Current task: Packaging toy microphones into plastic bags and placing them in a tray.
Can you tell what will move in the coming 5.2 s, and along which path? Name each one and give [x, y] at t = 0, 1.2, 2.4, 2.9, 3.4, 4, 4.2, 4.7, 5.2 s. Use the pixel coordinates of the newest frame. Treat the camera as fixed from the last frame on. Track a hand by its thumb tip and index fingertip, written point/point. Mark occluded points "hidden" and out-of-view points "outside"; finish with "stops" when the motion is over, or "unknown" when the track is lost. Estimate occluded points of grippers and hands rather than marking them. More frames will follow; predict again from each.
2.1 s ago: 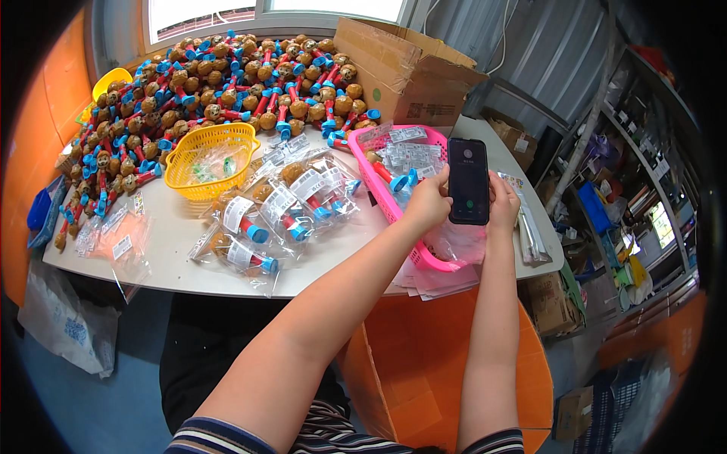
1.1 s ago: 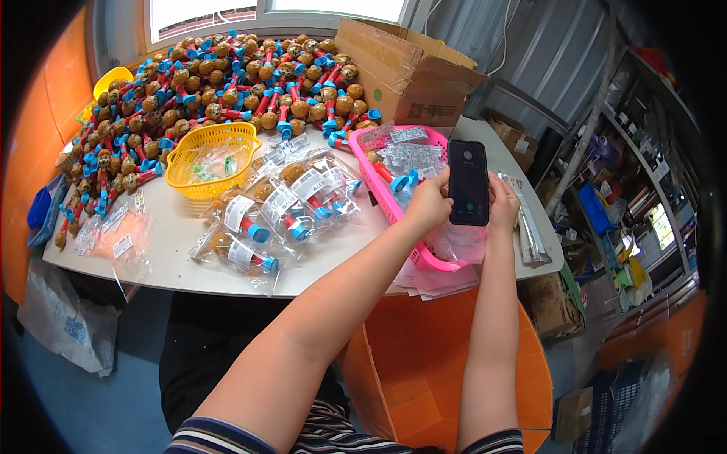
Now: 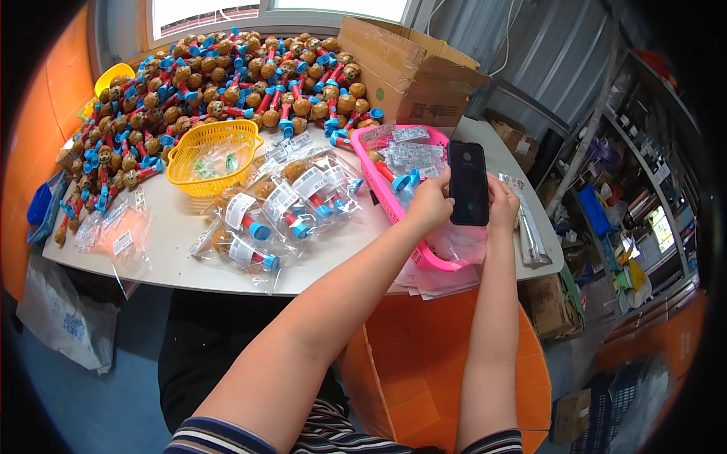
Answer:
black smartphone: [468, 184] [506, 180] hidden hidden hidden hidden hidden hidden hidden
toy microphone with brown head and red handle: [142, 175] [142, 175] [142, 175] [142, 175] [142, 175] [149, 159] [161, 219] [177, 229] [185, 222]
left hand: [450, 204]/[447, 164] [444, 244]/[455, 224] [448, 297]/[461, 238] unknown
right hand: [490, 177]/[485, 171] [492, 177]/[522, 157] [544, 196]/[551, 184] [209, 279]/[193, 234] [142, 230]/[148, 221] [151, 176]/[157, 177] [156, 230]/[164, 245] [151, 257]/[164, 255] [161, 249]/[176, 244]

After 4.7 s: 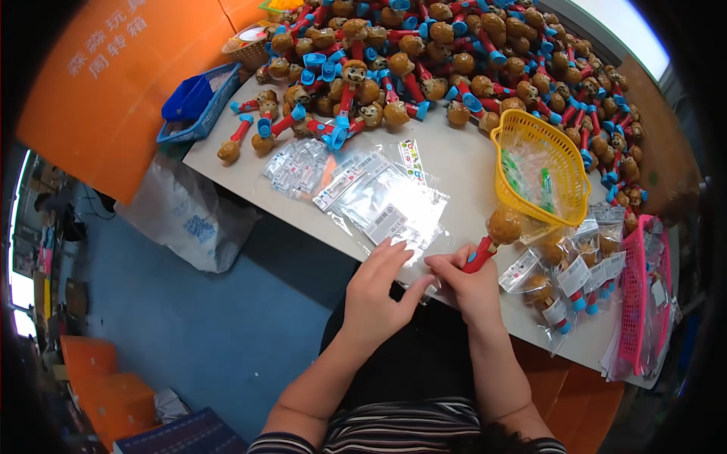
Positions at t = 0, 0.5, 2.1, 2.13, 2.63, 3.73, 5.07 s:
toy microphone with brown head and red handle: [490, 243] [506, 244] [450, 265] [450, 264] [442, 251] [417, 230] [412, 231]
clear plastic bag with header and barcode label: [384, 219] [401, 207] [427, 215] [423, 215] [422, 220] [413, 224] [414, 222]
left hand: [424, 282]/[415, 254] [411, 258]/[412, 252] [445, 265]/[444, 260] [445, 265]/[443, 260] [448, 276]/[448, 270] [421, 290]/[420, 282] [450, 300]/[450, 292]
right hand: [436, 258]/[460, 266] [463, 260]/[480, 260] [463, 294]/[474, 272] [460, 299]/[472, 273] [450, 302]/[468, 277] [461, 285]/[463, 273] [460, 281]/[450, 284]

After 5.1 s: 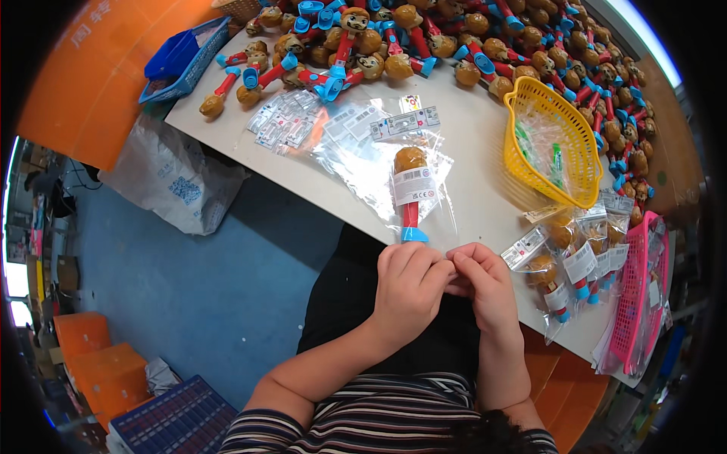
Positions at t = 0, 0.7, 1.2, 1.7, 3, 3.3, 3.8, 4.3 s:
toy microphone with brown head and red handle: [411, 195] [413, 189] [415, 193] [415, 191] [426, 199] [426, 199] [429, 201] [428, 213]
clear plastic bag with header and barcode label: [415, 185] [417, 182] [418, 184] [419, 183] [427, 191] [427, 191] [432, 195] [432, 206]
left hand: [449, 274]/[450, 266] [448, 273]/[448, 261] [420, 269]/[415, 256] [436, 275]/[434, 268] [414, 274]/[418, 261] [419, 272]/[418, 266] [419, 273]/[420, 263] [408, 274]/[408, 268]
right hand: [461, 254]/[450, 256] [462, 251]/[452, 254] [461, 247]/[451, 250] [460, 249]/[450, 251] [469, 267]/[463, 251] [472, 270]/[464, 254] [472, 270]/[467, 257] [469, 275]/[465, 267]

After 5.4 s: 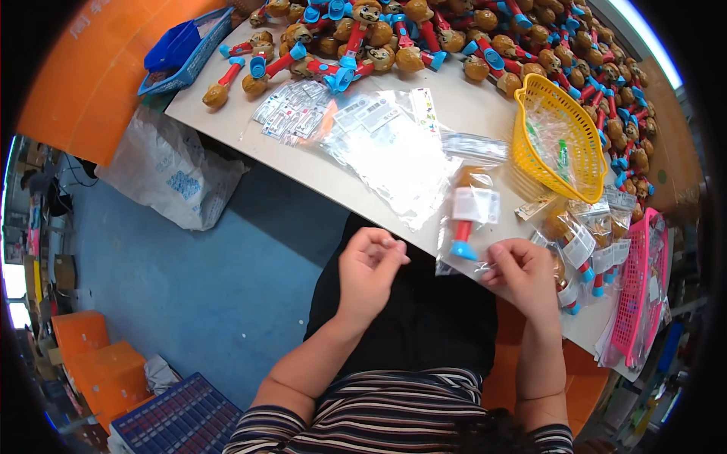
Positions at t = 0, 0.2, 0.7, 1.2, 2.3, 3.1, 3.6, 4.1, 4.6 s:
toy microphone with brown head and red handle: [468, 212] [474, 206] [469, 237] [475, 196] [475, 208] [480, 209] [477, 199] [460, 240] [436, 215]
clear plastic bag with header and barcode label: [474, 204] [480, 201] [484, 149] [479, 190] [477, 201] [486, 190] [470, 188] [456, 226] [431, 207]
left hand: [405, 247]/[395, 243] [415, 223]/[405, 207] [583, 158]/[563, 113] [410, 128]/[399, 117] [489, 106]/[482, 93] [488, 170]/[447, 113] [461, 148]/[396, 111] [433, 175]/[468, 171] [366, 164]/[428, 163]
right hand: [493, 250]/[486, 259] [493, 255]/[489, 251] [465, 254]/[507, 219] [451, 232]/[489, 199] [496, 130]/[492, 126] [498, 211]/[514, 209] [469, 245]/[525, 204] [482, 245]/[458, 226] [480, 247]/[484, 220]

